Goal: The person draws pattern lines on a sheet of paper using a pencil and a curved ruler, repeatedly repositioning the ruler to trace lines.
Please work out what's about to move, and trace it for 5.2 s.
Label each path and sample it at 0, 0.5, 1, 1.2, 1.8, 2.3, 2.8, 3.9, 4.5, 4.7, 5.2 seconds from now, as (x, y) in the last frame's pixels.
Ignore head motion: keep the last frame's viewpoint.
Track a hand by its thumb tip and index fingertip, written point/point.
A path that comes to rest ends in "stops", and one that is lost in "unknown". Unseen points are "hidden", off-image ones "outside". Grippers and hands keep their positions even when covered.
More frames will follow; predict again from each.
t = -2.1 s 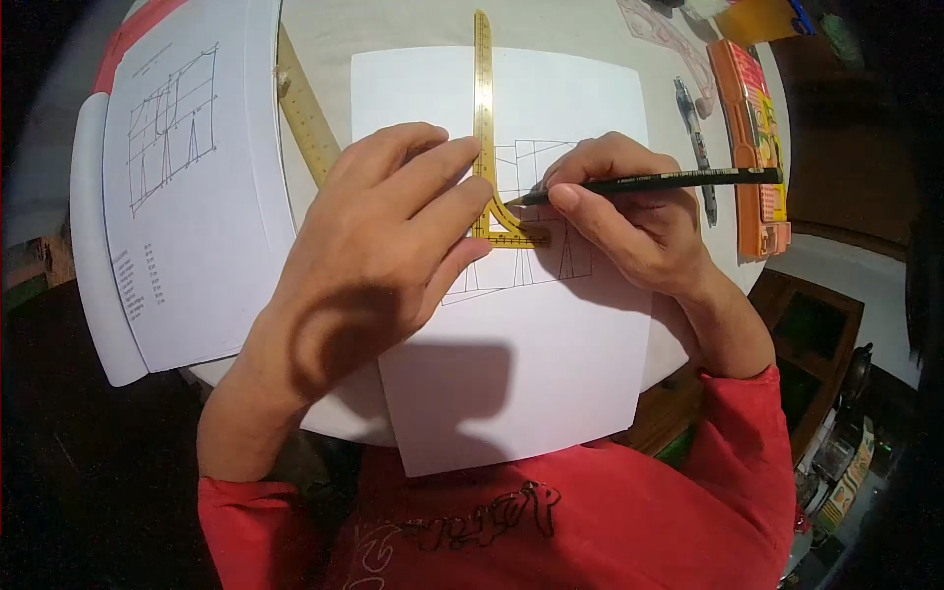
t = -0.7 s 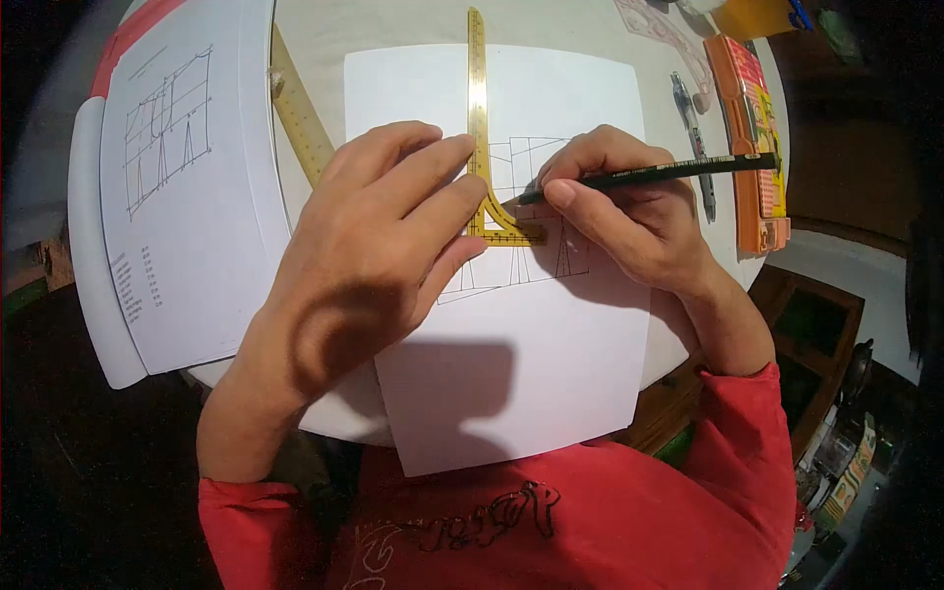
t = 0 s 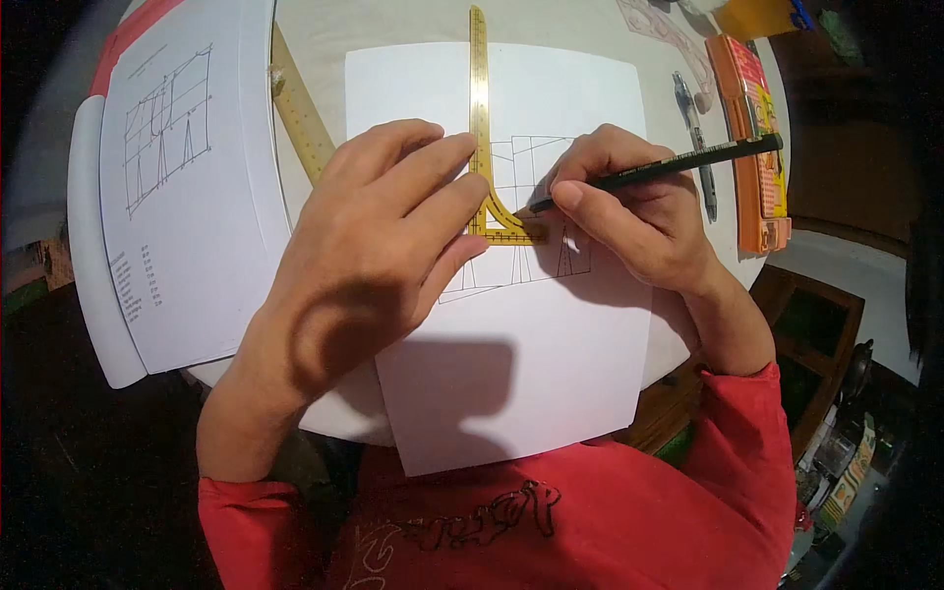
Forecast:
yellow L-shaped curved ruler: (481, 156) (481, 156) (482, 156) (482, 156) (482, 156) (471, 159) (466, 168) stops
dark green pencil: (652, 170) (654, 168) (653, 164) (654, 165) (645, 165) (642, 158) (647, 146) (626, 152) (627, 125) (642, 129) (645, 161)
left hand: (466, 237)/(479, 185) (465, 237)/(478, 185) (466, 237)/(474, 187) (467, 236)/(475, 187) (468, 235)/(477, 186) (462, 245)/(469, 187) (458, 255)/(460, 198) (460, 249)/(455, 207) (462, 259)/(456, 206) stops
right hand: (559, 196)/(549, 200) (563, 196)/(553, 200) (565, 191)/(552, 194) (561, 198)/(551, 201) (555, 186)/(543, 189) (559, 170)/(547, 166) (562, 164)/(556, 150) (556, 171)/(550, 150) (551, 157)/(559, 150) (553, 168)/(557, 160) (541, 195)/(540, 187)

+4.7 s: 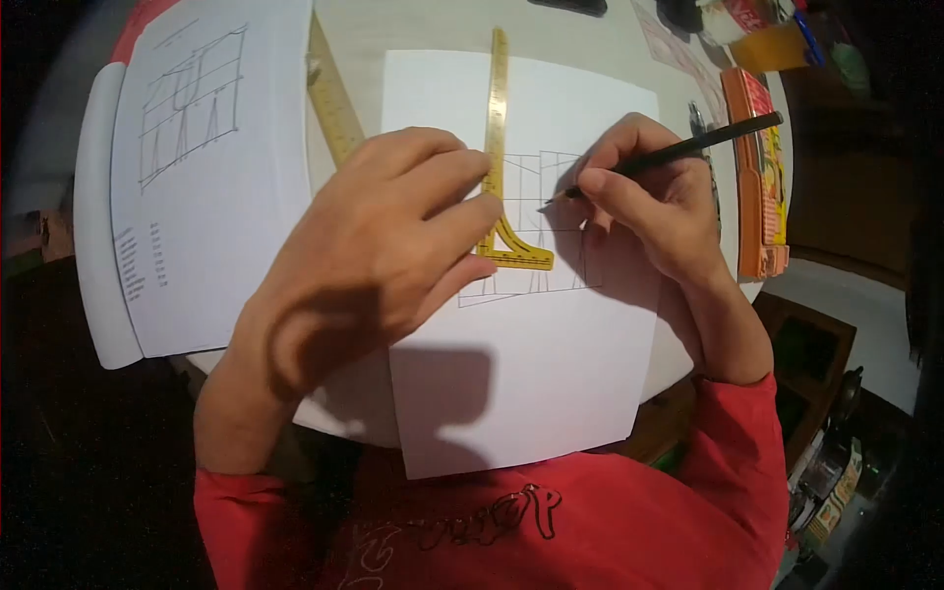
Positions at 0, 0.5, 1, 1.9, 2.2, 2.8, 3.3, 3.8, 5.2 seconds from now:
dark green pencil: (664, 153) (665, 183) (661, 181) (668, 173) (663, 173) (658, 171) (659, 169) hidden (655, 169)
right hand: (579, 182)/(583, 176) (566, 207)/(566, 200) (562, 208)/(564, 200) (570, 216)/(570, 211) (564, 213)/(563, 209) stops

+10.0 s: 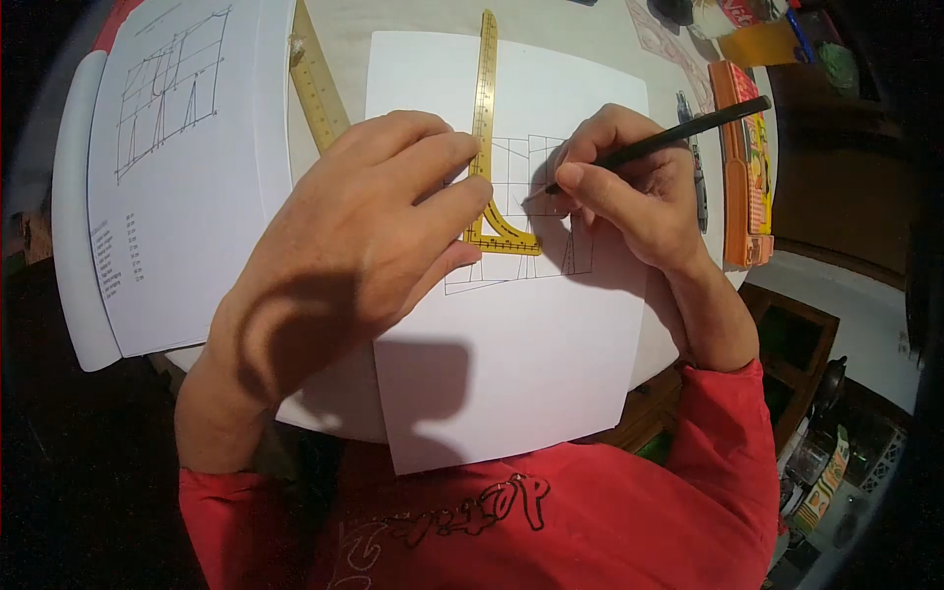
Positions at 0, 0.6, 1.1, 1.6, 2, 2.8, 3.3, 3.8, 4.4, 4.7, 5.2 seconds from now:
dark green pencil: (651, 143) (650, 149) (648, 150) (643, 148) (645, 147) (646, 147) (646, 147) (646, 149) (572, 165) (639, 142) (689, 121)

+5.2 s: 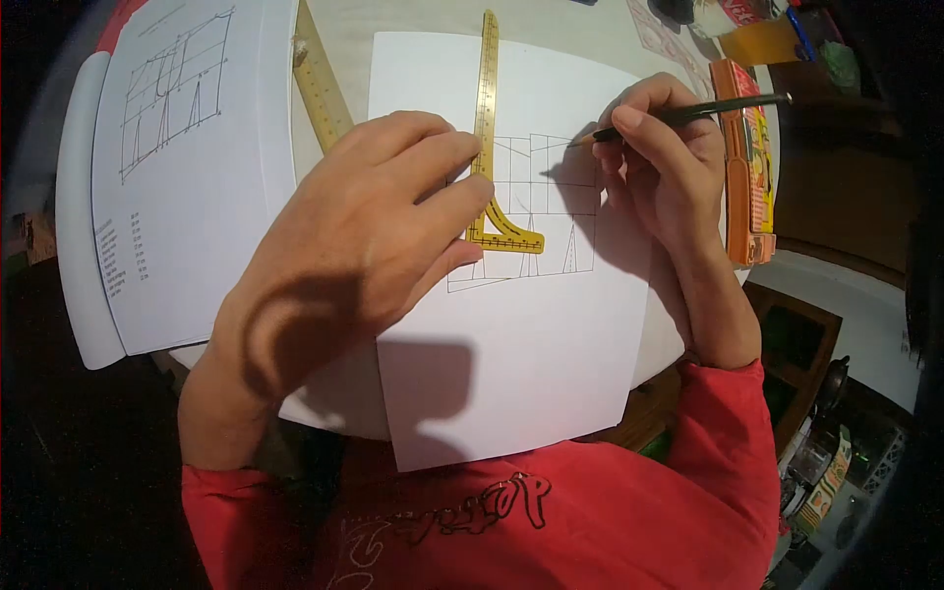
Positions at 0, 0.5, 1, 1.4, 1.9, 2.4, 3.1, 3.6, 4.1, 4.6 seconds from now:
dark green pencil: (681, 114) (684, 139) (728, 130) (630, 110) (598, 164) stops
left hand: (488, 246)/(474, 188) (476, 231)/(464, 202) (471, 240)/(469, 199) (475, 244)/(472, 198) (586, 507)/(601, 530) (656, 547)/(672, 567) (739, 507)/(759, 517) (731, 512)/(755, 522) (727, 517)/(754, 529) (656, 552)/(686, 573)
right hand: (617, 112)/(609, 111) (619, 108)/(596, 83) (620, 112)/(624, 65) (634, 191)/(632, 131) (637, 232)/(642, 172) unknown

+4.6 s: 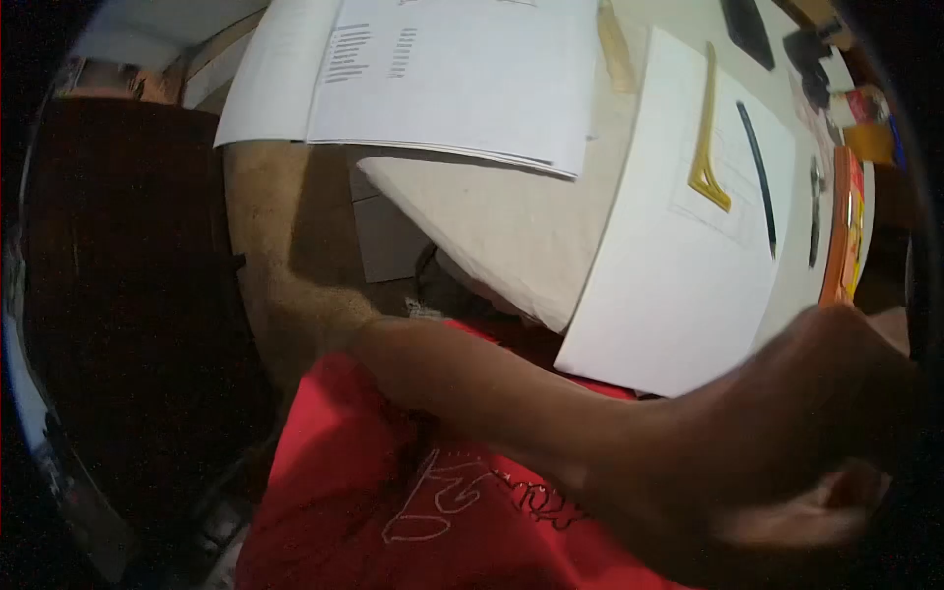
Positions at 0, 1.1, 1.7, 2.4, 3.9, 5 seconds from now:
yellow L-shaped curved ruler: (702, 142) (702, 142) (702, 142) (702, 142) (713, 119) (711, 104)
dark green pencil: (763, 178) (763, 178) (761, 166) (832, 204) (784, 197) (786, 225)
left hand: (798, 441)/(828, 443) (661, 277)/(712, 255) (635, 268)/(629, 279) (627, 269)/(629, 271) (702, 178)/(705, 159) (696, 181)/(701, 154)

